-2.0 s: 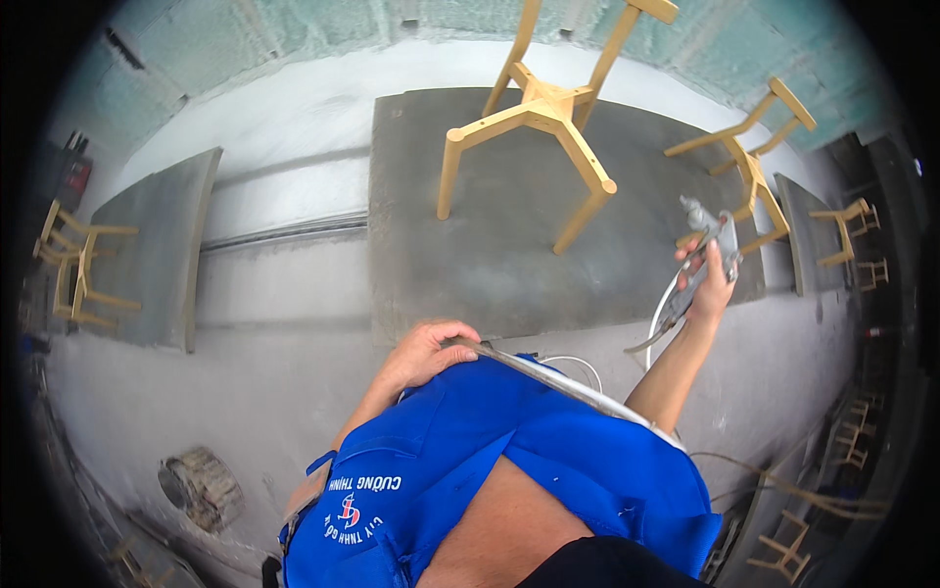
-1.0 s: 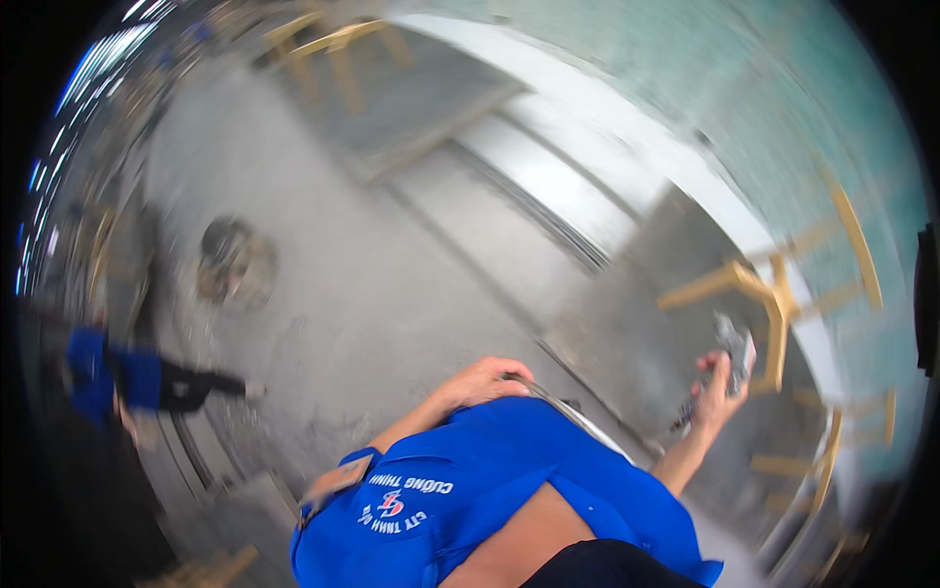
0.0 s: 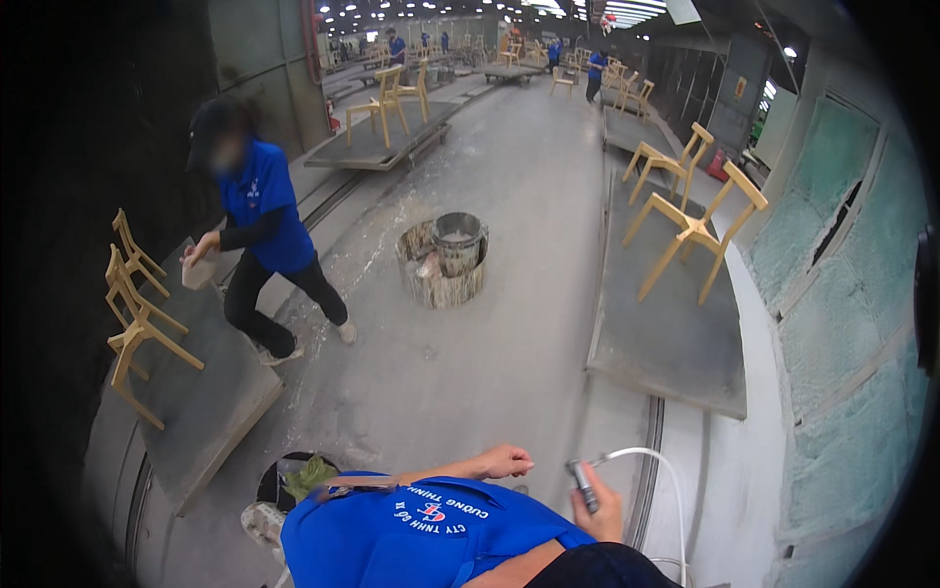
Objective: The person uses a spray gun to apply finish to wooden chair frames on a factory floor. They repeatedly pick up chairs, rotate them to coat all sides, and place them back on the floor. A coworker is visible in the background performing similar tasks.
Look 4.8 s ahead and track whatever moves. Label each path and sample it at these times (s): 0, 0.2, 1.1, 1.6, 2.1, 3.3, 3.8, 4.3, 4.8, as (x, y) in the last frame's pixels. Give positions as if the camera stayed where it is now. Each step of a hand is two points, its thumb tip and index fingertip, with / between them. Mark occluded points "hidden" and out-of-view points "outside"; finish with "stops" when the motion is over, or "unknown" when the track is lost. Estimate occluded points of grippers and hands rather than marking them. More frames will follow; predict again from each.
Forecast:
metal spray gun with hose: (583, 484) (583, 471) (547, 363) (507, 319) (501, 316) (501, 318) (505, 316) stops
left hand: (531, 465)/(527, 471) (523, 457)/(517, 461) (448, 408)/(442, 409) (429, 392)/(422, 394) (438, 393)/(432, 396) unknown
right hand: (576, 494)/(587, 464) (576, 483)/(582, 453) (540, 373)/(544, 348) (497, 327)/(500, 305) (493, 323)/(494, 304) (492, 323)/(493, 307) (497, 321)/(497, 307) stops

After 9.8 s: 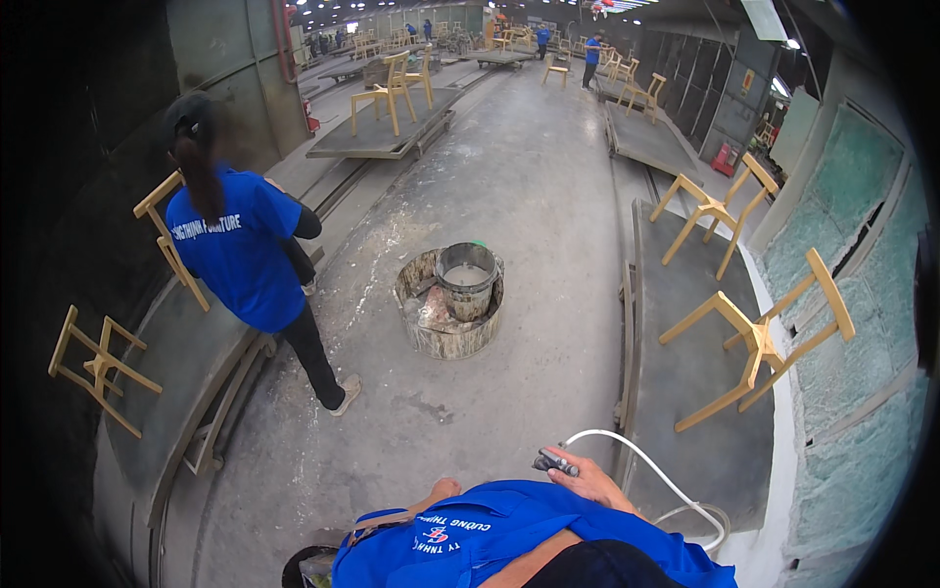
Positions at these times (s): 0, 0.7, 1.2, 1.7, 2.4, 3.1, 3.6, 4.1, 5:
metal spray gun with hose: (555, 463) (556, 458) (558, 456) (560, 452) (562, 449) (565, 446) (566, 446) (568, 446) (556, 437)
left hand: (464, 489)/(459, 487) (465, 486)/(461, 484) (460, 482)/(457, 481) (460, 484)/(456, 480) (464, 481)/(458, 480) (470, 485)/(465, 483) (466, 481)/(464, 480) (464, 480)/(461, 478) (461, 465)/(457, 469)
right hand: (549, 472)/(547, 449) (549, 469)/(547, 446) (552, 465)/(549, 443) (553, 461)/(551, 440) (556, 458)/(553, 438) (558, 455)/(556, 435) (561, 454)/(558, 433) (564, 453)/(560, 433) (547, 447)/(544, 423)

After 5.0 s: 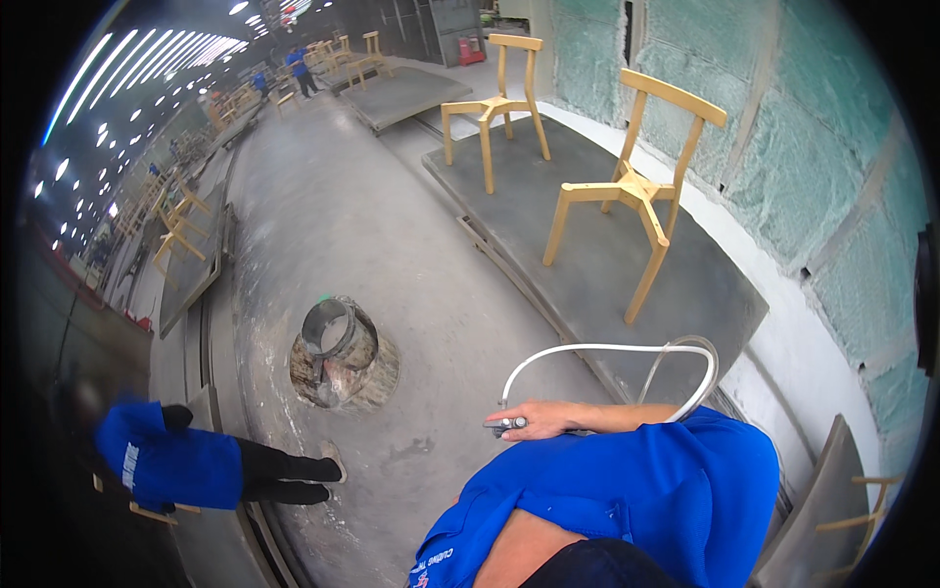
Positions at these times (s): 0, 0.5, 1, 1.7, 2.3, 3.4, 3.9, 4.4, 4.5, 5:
metal spray gun with hose: (505, 423) (530, 398) (623, 340) (665, 332) (576, 269) (631, 289) (643, 259) (649, 240) (649, 241) (687, 218)
wooden chair frame: (636, 190) (636, 190) (636, 190) (636, 188) (661, 231) (681, 223) (681, 165) (690, 156) (692, 154) (701, 143)
left hand: (475, 482)/(476, 487) (471, 463)/(469, 471) (506, 388)/(498, 398) (657, 224)/(636, 220) (637, 284)/(640, 264) (631, 275)/(626, 269) (627, 192)/(624, 189) (634, 175)/(625, 168) (640, 172)/(631, 165) (647, 157)/(644, 136)
right hand: (505, 438)/(486, 420) (526, 412)/(511, 392) (617, 347)/(611, 326) (655, 330)/(672, 321) (567, 262)/(588, 274) (623, 288)/(640, 287) (636, 261)/(647, 250) (644, 238)/(655, 236) (643, 239)/(654, 236) (683, 212)/(695, 218)

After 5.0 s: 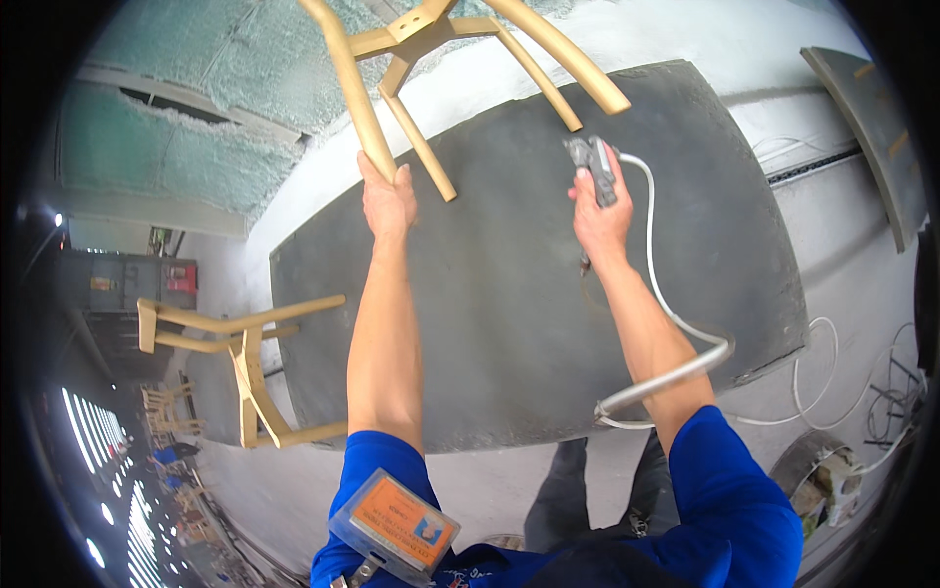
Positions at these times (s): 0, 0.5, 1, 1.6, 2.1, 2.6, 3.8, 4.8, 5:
metal spray gun with hose: (595, 168) (538, 128) (498, 121) (532, 133) (576, 109) (591, 184) hidden (261, 25) (313, 35)
wooden chair frame: (419, 29) (428, 29) (428, 29) (433, 28) (452, 23) (457, 19) outside (431, 9) (434, 12)
left hand: (405, 169)/(355, 154) (371, 112)/(359, 118) (366, 110)/(360, 117) (374, 109)/(362, 116) (382, 112)/(365, 116) (399, 130)/(379, 133) (429, 156)/(403, 145) (519, 140)/(479, 126) (533, 155)/(490, 143)
right hand: (581, 171)/(597, 146) (522, 134)/(535, 107) (488, 140)/(491, 97) (515, 138)/(528, 112) (563, 104)/(578, 91) (583, 173)/(587, 168) unknown

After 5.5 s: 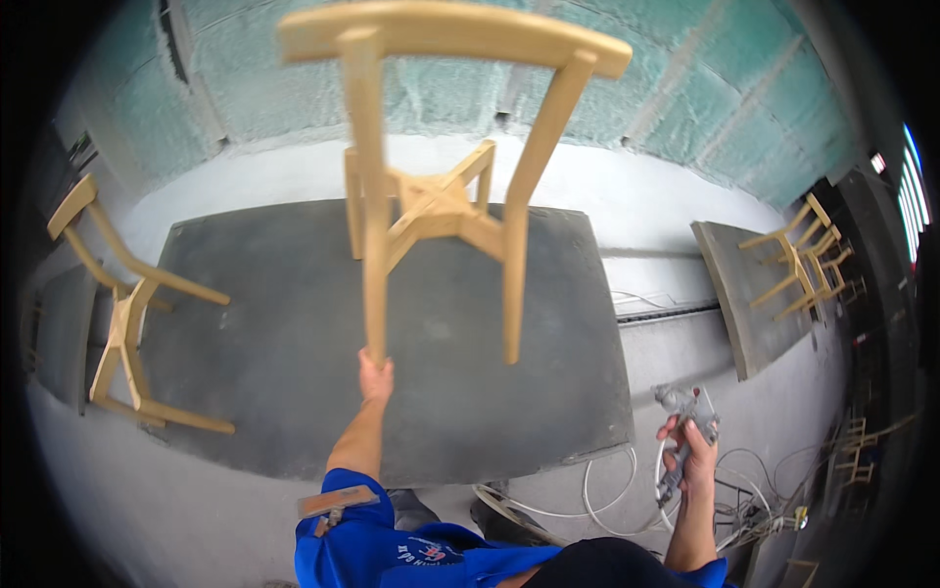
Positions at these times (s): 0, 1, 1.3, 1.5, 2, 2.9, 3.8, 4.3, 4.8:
metal spray gun with hose: (689, 417) (655, 304) (682, 302) (693, 295) (694, 287) (693, 293) (644, 485) (547, 499) (480, 561)
wooden chair frame: (438, 206) (497, 251) stops
left hand: (389, 359)/(368, 346) (559, 492)/(563, 495) (595, 498)/(584, 496) (601, 496)/(590, 495) (609, 511)/(598, 512) (609, 521)/(595, 524) (455, 566)/(446, 563) (351, 554)/(344, 550) (253, 507)/(250, 500)
right hand: (694, 423)/(678, 417) (664, 288)/(647, 292) (694, 290)/(674, 290) (705, 282)/(689, 286) (706, 272)/(691, 269) (704, 279)/(682, 272) (667, 485)/(656, 461) (556, 493)/(548, 489) (489, 581)/(509, 556)

